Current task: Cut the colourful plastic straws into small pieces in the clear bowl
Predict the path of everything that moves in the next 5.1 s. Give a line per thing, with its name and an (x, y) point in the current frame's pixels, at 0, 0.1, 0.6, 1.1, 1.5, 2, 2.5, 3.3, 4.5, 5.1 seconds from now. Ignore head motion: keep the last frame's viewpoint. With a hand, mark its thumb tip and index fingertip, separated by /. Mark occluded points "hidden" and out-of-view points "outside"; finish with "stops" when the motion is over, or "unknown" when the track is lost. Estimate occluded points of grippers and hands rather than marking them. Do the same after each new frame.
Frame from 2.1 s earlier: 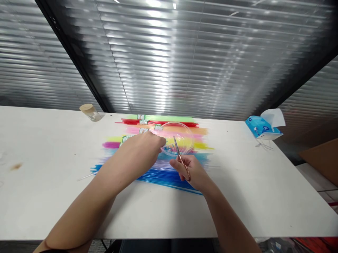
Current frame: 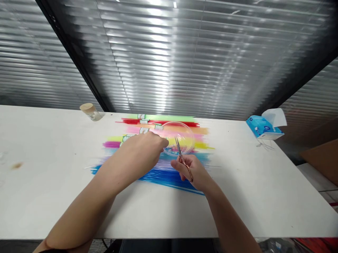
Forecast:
left hand: (149, 150)/(154, 157) (148, 149)/(154, 157) (150, 149)/(155, 157) (149, 150)/(154, 157) (152, 149)/(154, 157) (152, 150)/(155, 158) (152, 149)/(156, 156) (153, 150)/(156, 157) (152, 151)/(159, 158) (160, 148)/(158, 155)
right hand: (168, 162)/(182, 173) (168, 162)/(181, 172) (168, 163)/(180, 172) (172, 157)/(180, 172) (172, 157)/(180, 173) (167, 162)/(180, 175) stops

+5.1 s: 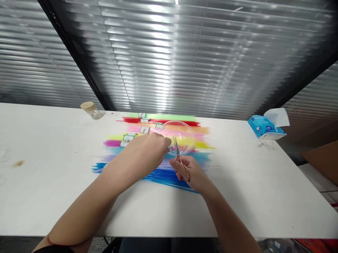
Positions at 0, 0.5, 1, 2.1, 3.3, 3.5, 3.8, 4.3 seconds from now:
left hand: (161, 147)/(159, 155) (152, 148)/(156, 156) (153, 149)/(157, 156) (159, 149)/(159, 157) (150, 150)/(155, 158) (153, 149)/(157, 157) (153, 148)/(158, 155) (157, 148)/(158, 156)

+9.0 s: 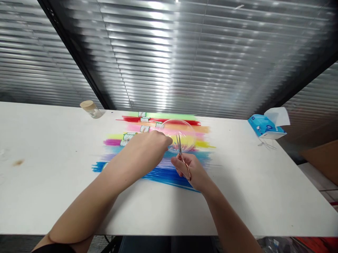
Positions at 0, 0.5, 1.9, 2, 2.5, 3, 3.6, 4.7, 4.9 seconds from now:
left hand: (154, 147)/(158, 154) (154, 147)/(158, 154) (155, 147)/(159, 155) (156, 147)/(159, 155) (166, 146)/(161, 151) (166, 146)/(161, 151) (154, 146)/(157, 154) (160, 144)/(157, 152) (161, 143)/(157, 151)

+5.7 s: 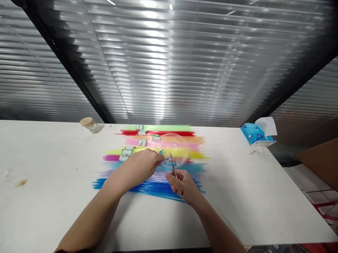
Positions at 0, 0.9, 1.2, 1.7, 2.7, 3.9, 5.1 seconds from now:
pale translucent plastic straw: (166, 160) (166, 158) (168, 159) (168, 159) (162, 158) (159, 158) (162, 160)
left hand: (152, 163)/(153, 170) (157, 161)/(157, 169) (159, 162)/(157, 170) (160, 163)/(161, 169) (156, 161)/(150, 170) (152, 161)/(149, 170) (151, 164)/(149, 173)

